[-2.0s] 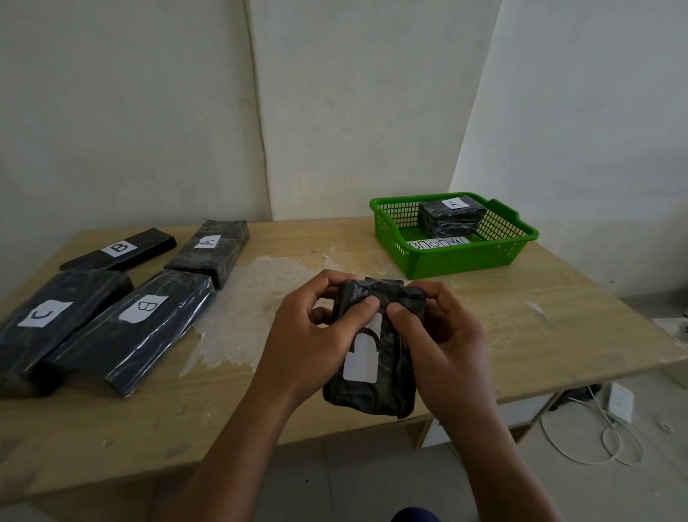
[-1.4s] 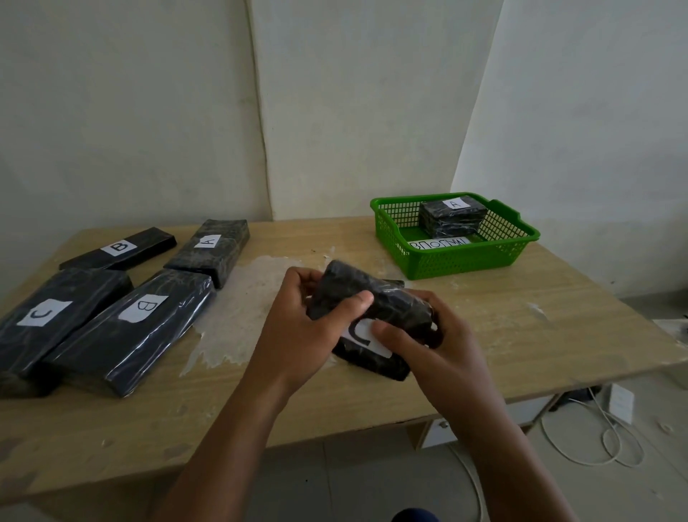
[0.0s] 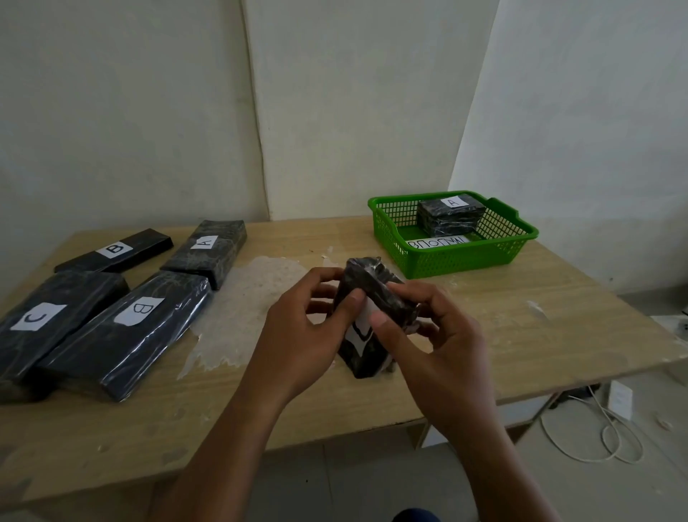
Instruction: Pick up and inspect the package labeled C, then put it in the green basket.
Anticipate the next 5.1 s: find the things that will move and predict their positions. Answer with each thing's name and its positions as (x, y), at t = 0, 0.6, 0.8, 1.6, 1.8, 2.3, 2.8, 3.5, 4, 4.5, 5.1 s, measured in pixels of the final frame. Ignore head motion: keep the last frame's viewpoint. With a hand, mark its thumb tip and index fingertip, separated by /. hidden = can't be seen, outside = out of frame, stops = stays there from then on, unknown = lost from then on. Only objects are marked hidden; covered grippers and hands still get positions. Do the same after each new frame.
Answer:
small black wrapped package labeled C: (372, 316) (365, 319) (364, 320) (373, 305) (378, 303) (382, 325) (376, 317) (371, 341) (375, 309) (377, 313) (376, 337)
left hand: (358, 289)/(353, 269) (357, 296)/(362, 275) (348, 297)/(361, 285) (371, 294)/(365, 293) (375, 294)/(365, 303) (379, 294)/(369, 303) (372, 300)/(361, 270) (364, 288)/(377, 280) (359, 281)/(339, 271) (377, 296)/(348, 313) (387, 288)/(372, 302)
right hand: (375, 315)/(387, 294) (372, 304)/(377, 283) (368, 304)/(374, 285) (386, 289)/(387, 273) (395, 283)/(384, 270) (388, 296)/(369, 276) (389, 296)/(402, 256) (384, 299)/(379, 279) (372, 314)/(380, 298) (403, 286)/(403, 271) (398, 287)/(382, 279)

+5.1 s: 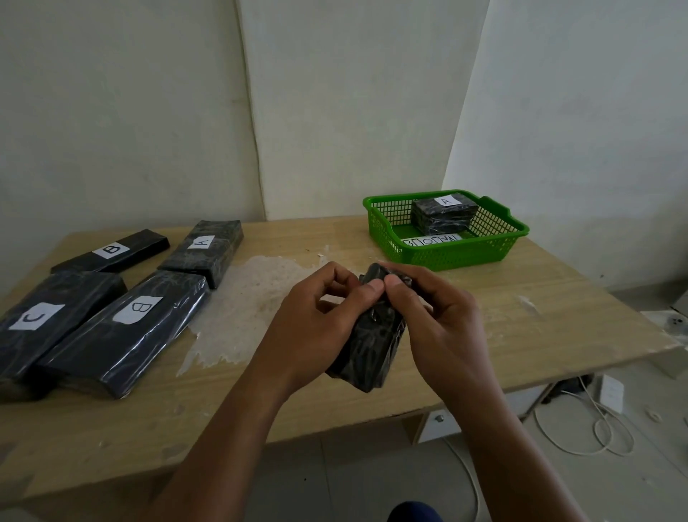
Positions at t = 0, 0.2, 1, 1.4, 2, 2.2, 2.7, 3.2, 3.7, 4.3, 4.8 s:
small black wrapped package labeled C: (372, 328) (389, 299) (369, 280) (375, 304) (355, 270) (364, 268) (356, 281) (367, 285) (372, 281) (366, 306) (368, 320)
left hand: (381, 280)/(368, 295) (383, 299)/(375, 280) (359, 260)/(347, 280) (364, 285)/(368, 237) (342, 255)/(346, 243) (367, 264)/(353, 233) (356, 262)/(328, 251) (366, 266)/(368, 258) (357, 268)/(359, 266) (369, 260)/(363, 227) (361, 264)/(367, 261)
right hand: (393, 280)/(377, 272) (430, 259)/(410, 265) (421, 259)/(388, 256) (382, 275)/(377, 256) (377, 281)/(377, 253) (394, 268)/(374, 260) (389, 266)/(386, 263) (371, 275)/(372, 250) (380, 282)/(373, 251) (381, 280)/(389, 232) (383, 274)/(376, 247)

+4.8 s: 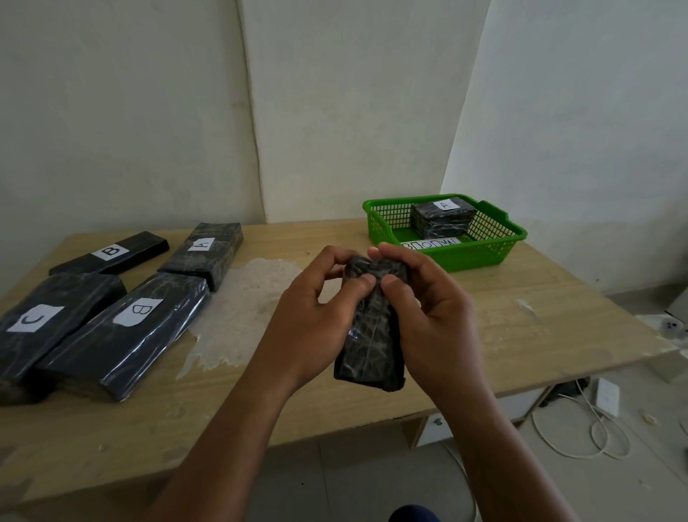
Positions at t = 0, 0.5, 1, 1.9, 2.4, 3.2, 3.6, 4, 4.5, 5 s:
small black wrapped package labeled C: (372, 323) (366, 289) (382, 292) (366, 319) (362, 304) (362, 292) (364, 295) (369, 308) (368, 314) (356, 294)
left hand: (365, 267)/(370, 264) (365, 269)/(328, 254) (381, 282)/(351, 298) (363, 256)/(370, 252) (319, 240)/(353, 237) (350, 243)/(340, 218) (360, 259)/(347, 235) (350, 257)/(354, 248) (354, 265)/(341, 260) (354, 270)/(337, 241)
right hand: (387, 278)/(380, 250) (387, 282)/(386, 277) (406, 271)/(417, 262) (384, 273)/(377, 257) (376, 286)/(393, 240) (382, 275)/(375, 266) (405, 273)/(400, 236) (383, 273)/(389, 256) (371, 284)/(377, 256) (379, 281)/(392, 250)

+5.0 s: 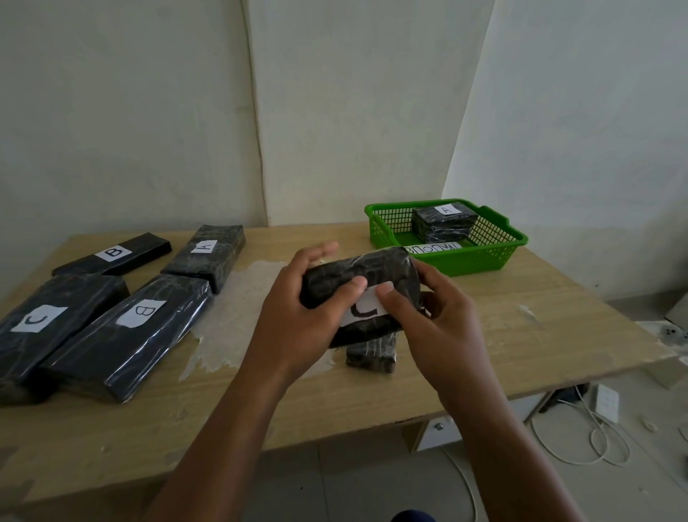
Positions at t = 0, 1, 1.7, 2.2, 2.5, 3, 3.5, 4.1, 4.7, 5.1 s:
small black wrapped package labeled C: (361, 297) (383, 290) (417, 252) (422, 215) (422, 200) (423, 209) (411, 222) (410, 228) (410, 229) (403, 232)
left hand: (359, 274)/(342, 245) (373, 286)/(366, 264) (409, 279)/(380, 224) (409, 232)/(395, 213) (413, 209)/(397, 197) (420, 216)/(406, 205) (407, 221)/(393, 214) (395, 232)/(393, 225) (398, 230)/(396, 224) (384, 205)/(382, 207)
right hand: (384, 284)/(396, 254) (414, 268)/(407, 262) (437, 245)/(438, 249) (436, 273)/(441, 269) (434, 303)/(436, 293) (435, 304)/(437, 295) stops

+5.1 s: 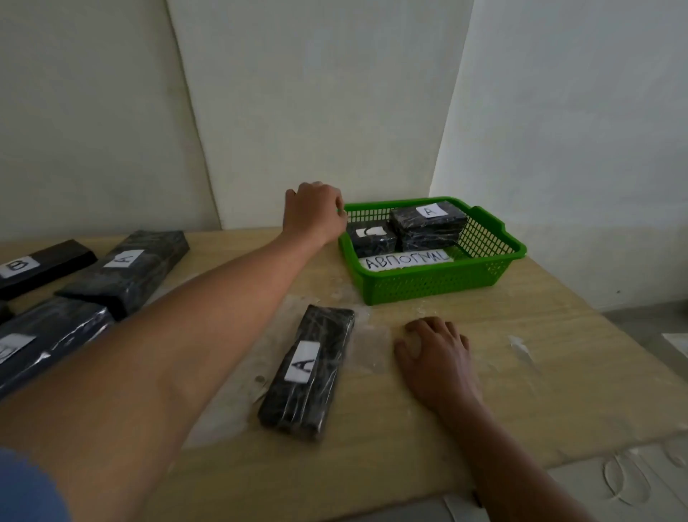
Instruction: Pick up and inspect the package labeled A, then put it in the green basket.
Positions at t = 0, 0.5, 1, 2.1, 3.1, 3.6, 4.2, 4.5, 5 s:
long flat black wrapped package labeled A: (310, 369) (310, 369) (292, 381) outside (278, 405) (258, 474) (251, 486) (265, 477) (246, 419)
left hand: (340, 209)/(339, 210) (305, 332)/(278, 349) (296, 363)/(285, 335) (283, 365)/(280, 355) (254, 389)/(262, 329) (250, 334)/(254, 321) (242, 330)/(250, 324) (234, 342)/(262, 302) (246, 379)/(235, 273)
right hand: (396, 341)/(406, 327) (363, 378)/(376, 359) (334, 388)/(326, 384) (316, 380)/(318, 379) (307, 375)/(335, 359) (280, 357)/(304, 302) (296, 337)/(294, 322) (303, 333)/(318, 295) (289, 338)/(308, 311)

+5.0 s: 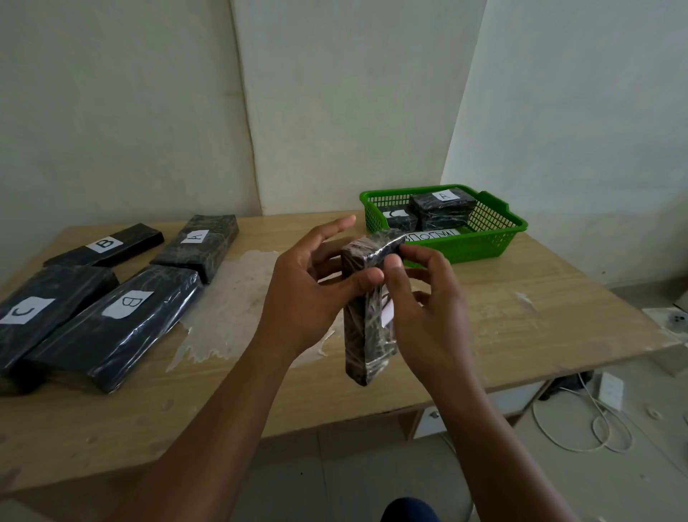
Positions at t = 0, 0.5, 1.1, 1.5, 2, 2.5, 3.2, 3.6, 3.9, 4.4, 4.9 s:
long flat black wrapped package labeled A: (372, 306) (376, 297) (378, 296) (381, 276) (395, 276) (392, 293) (398, 299) (398, 288) (378, 300) (384, 351) (388, 325)
left hand: (377, 277)/(354, 220) (368, 262)/(377, 246) (368, 268)/(369, 268) (365, 256)/(350, 256) (387, 262)/(373, 275) (392, 262)/(396, 255) (384, 267)/(397, 248) (388, 275)/(395, 263) (373, 281)/(372, 222) (379, 247)/(398, 255) (348, 235)/(358, 245)
right hand: (394, 258)/(397, 247) (390, 273)/(387, 249) (385, 274)/(382, 243) (392, 267)/(380, 266) (409, 254)/(398, 240) (412, 257)/(398, 268) (406, 273)/(402, 232) (392, 302)/(417, 228) (403, 263)/(413, 223) (390, 255)/(389, 242) (376, 273)/(368, 252)

